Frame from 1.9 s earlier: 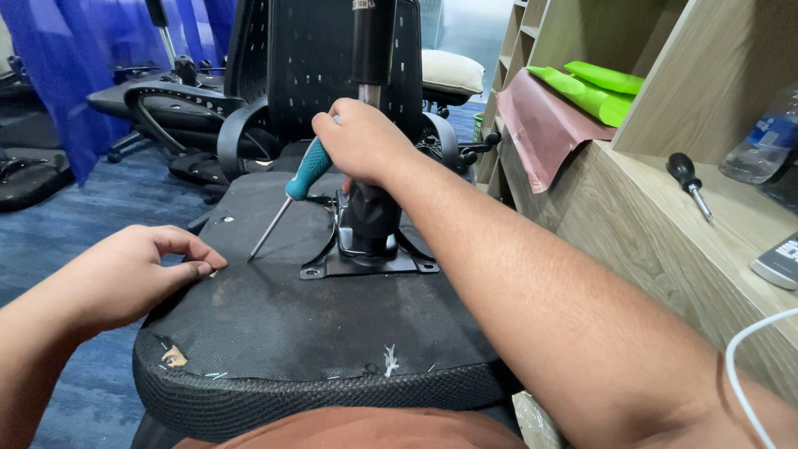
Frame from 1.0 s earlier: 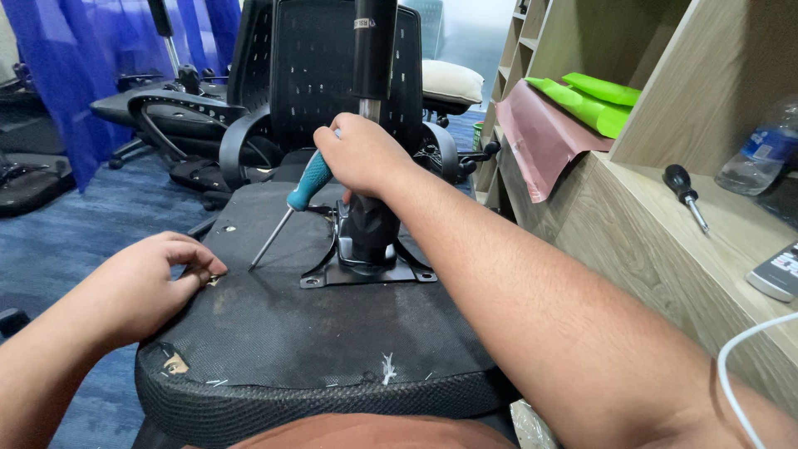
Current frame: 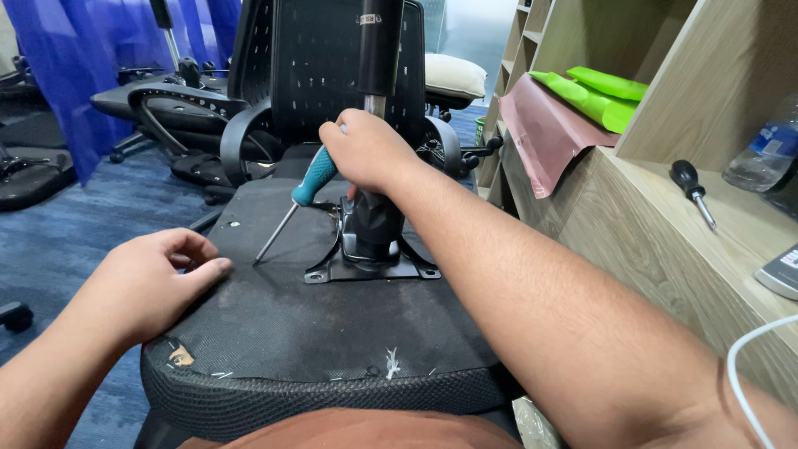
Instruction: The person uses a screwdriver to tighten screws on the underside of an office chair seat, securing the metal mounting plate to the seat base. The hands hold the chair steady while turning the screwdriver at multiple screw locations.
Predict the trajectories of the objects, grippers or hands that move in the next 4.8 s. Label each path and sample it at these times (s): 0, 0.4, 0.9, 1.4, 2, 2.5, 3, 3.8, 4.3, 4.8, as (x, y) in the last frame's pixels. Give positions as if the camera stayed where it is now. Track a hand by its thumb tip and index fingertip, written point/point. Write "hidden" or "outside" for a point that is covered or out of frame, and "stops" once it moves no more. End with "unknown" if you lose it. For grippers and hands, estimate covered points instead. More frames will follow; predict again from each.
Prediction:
left hand: (221, 271)/(215, 268) (219, 270)/(221, 276) (222, 275)/(208, 279) (225, 274)/(217, 273) (218, 280)/(216, 280) (222, 276)/(214, 276) (225, 271)/(210, 275) (236, 273)/(198, 246) (227, 271)/(217, 277) (225, 270)/(229, 278)
right hand: (326, 128)/(335, 146) (326, 129)/(335, 149) (325, 131)/(334, 153) (326, 132)/(335, 153) (327, 132)/(334, 156) (326, 132)/(335, 154) (327, 132)/(336, 153) (327, 131)/(336, 150) (315, 128)/(319, 141) (322, 130)/(328, 146)

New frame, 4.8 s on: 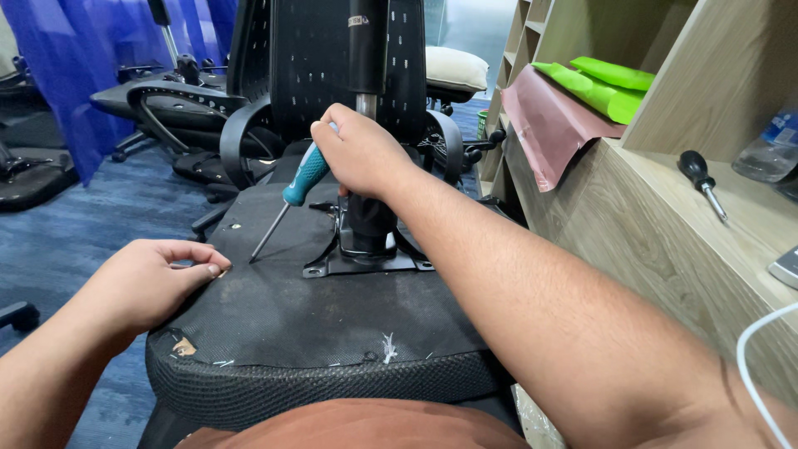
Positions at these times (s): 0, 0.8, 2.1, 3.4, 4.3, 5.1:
teal-handled screwdriver: (293, 195) (295, 193) (296, 193) (322, 129) (406, 197) (414, 220)
left hand: (223, 268)/(228, 275) (223, 266)/(221, 270) (223, 268)/(212, 270) (229, 283)/(226, 264) (245, 292)/(256, 232) (308, 205)/(307, 184)
right hand: (315, 126)/(322, 142) (319, 125)/(325, 140) (321, 127)/(325, 142) (389, 98)/(375, 106) (428, 162)/(425, 177) (422, 170)/(421, 183)

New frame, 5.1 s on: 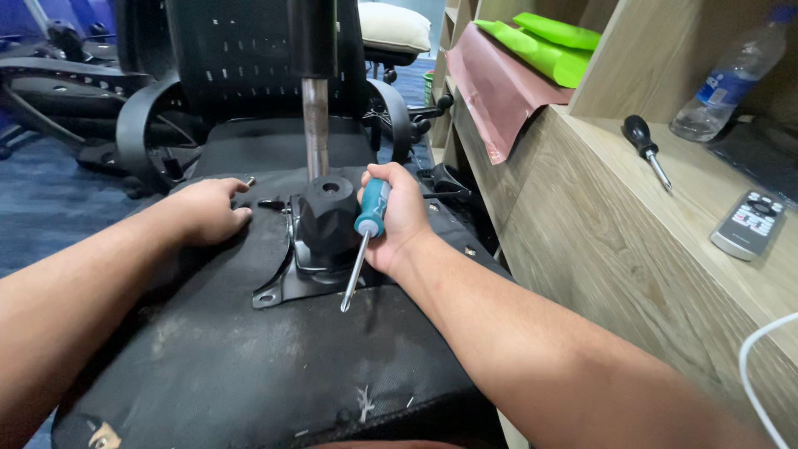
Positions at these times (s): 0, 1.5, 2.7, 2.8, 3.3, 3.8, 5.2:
teal-handled screwdriver: (369, 226) (370, 226) (369, 219) (366, 219) (418, 172) (427, 183) (457, 158)
small metal screw: (251, 182) (266, 182) (278, 200) (278, 202) (261, 135) hidden (301, 167)
left hand: (248, 213)/(244, 187) (265, 177)/(264, 181) (272, 199)/(270, 197) (273, 200)/(270, 197) (273, 142)/(266, 130) (285, 172)/(283, 167) (296, 185)/(296, 184)
right hand: (371, 166)/(372, 182) (376, 166)/(378, 181) (376, 159)/(378, 175) (381, 157)/(380, 174) (472, 160)/(446, 168) (475, 179)/(458, 179) (514, 146)/(518, 168)

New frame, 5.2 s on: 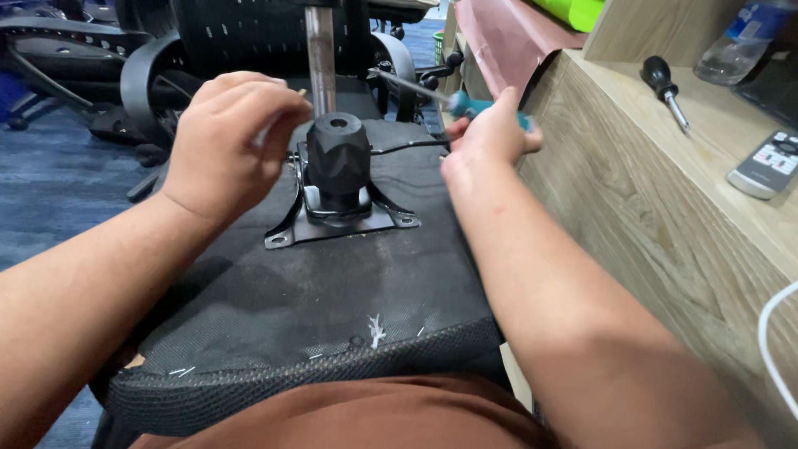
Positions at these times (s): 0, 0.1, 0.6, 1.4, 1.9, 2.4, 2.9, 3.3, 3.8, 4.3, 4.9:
teal-handled screwdriver: (458, 104) (483, 103) (571, 132) (562, 175) (508, 143) (479, 70) (460, 96) (462, 97) (454, 94) (445, 84) (448, 78)
small metal screw: (302, 94) (334, 111) (406, 237) (408, 244) (409, 247) (404, 246) (402, 243) (402, 242) hidden hidden hidden
left hand: (298, 112)/(298, 110) (314, 131)/(329, 130) (372, 265)/(402, 248) (399, 261)/(414, 235) (398, 253)/(407, 242) (394, 251)/(406, 240) (392, 247)/(405, 239) (393, 245)/(405, 237) (339, 151)/(354, 129) (298, 123)/(317, 130) (300, 131)/(323, 128)
right hand: (515, 88)/(519, 113) (536, 90)/(549, 110) (624, 64)/(599, 81) (569, 113)/(555, 142) (547, 109)/(548, 120) (498, 15)/(517, 17) (458, 52)/(483, 45) (458, 58)/(482, 53) (448, 54)/(472, 45) (432, 44)/(460, 37) (430, 36)/(463, 26)

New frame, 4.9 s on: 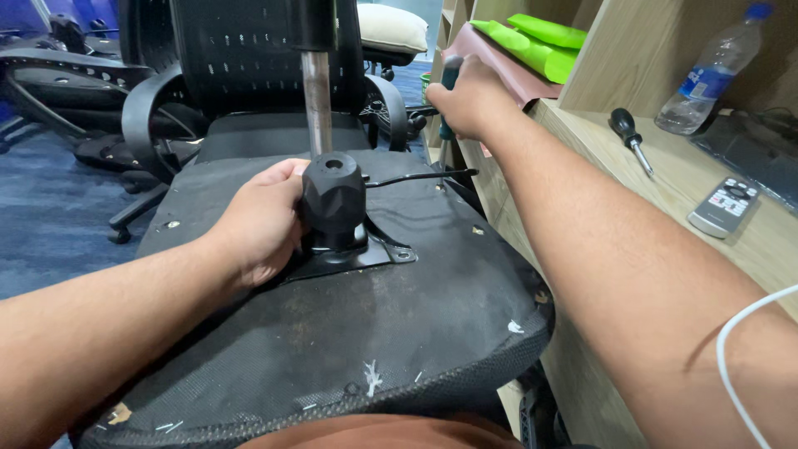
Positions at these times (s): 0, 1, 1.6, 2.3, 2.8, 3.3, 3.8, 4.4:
right hand: (432, 91)/(461, 82) (448, 85)/(476, 82) (428, 72)/(458, 70) (451, 75)/(478, 72) (453, 86)/(464, 85) (430, 85)/(449, 75) (437, 102)/(447, 92) (435, 76)/(436, 88)

